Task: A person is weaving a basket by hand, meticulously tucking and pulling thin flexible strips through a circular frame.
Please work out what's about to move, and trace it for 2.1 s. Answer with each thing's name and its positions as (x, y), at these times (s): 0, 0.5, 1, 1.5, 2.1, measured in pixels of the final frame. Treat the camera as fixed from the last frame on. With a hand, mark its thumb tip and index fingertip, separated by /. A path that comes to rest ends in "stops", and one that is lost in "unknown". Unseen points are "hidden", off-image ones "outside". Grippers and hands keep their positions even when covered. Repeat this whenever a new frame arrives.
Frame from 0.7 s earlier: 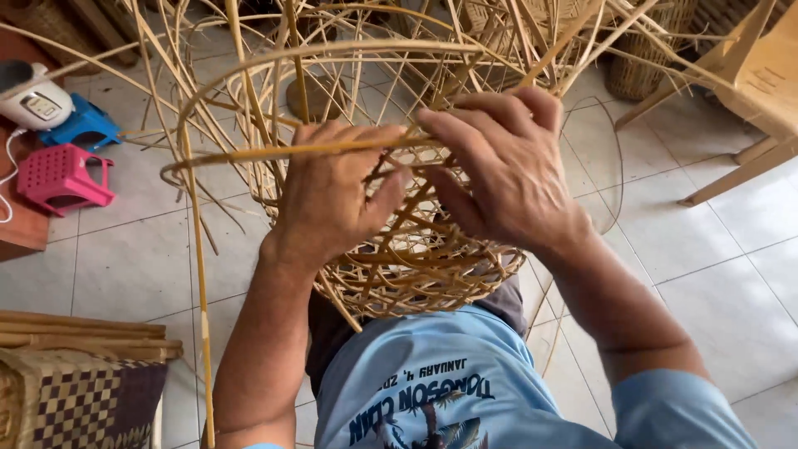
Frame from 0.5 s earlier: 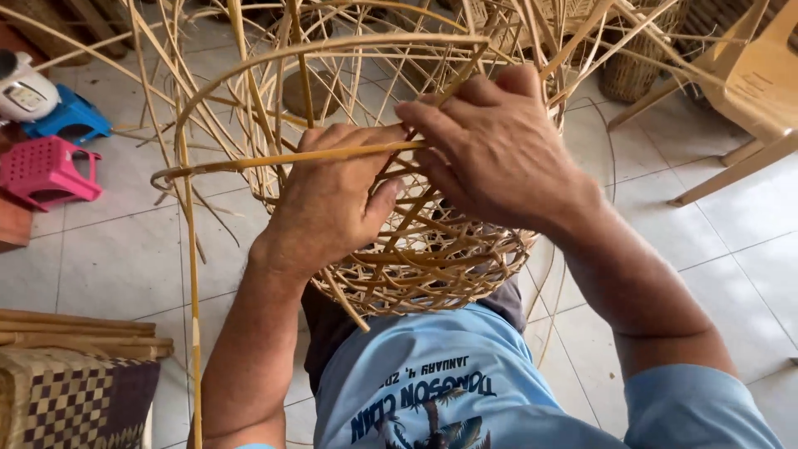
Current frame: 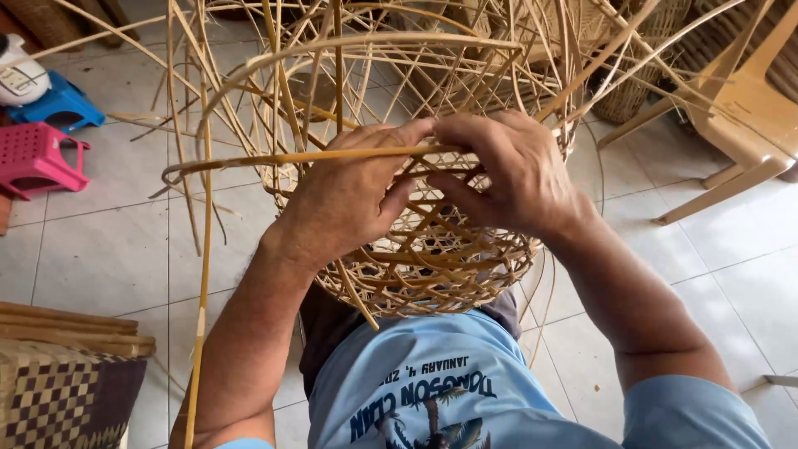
open-weave rattan basket: (414, 172) (420, 158) (420, 160) (420, 166) (425, 160)
left hand: (408, 182)/(425, 126) (427, 183)/(410, 140) (439, 202)/(418, 161) (397, 207)/(420, 155) (400, 203)/(429, 153)
right hand: (426, 168)/(439, 128) (425, 206)/(443, 148) (421, 223)/(432, 158) (428, 222)/(431, 163) (431, 204)/(435, 167)

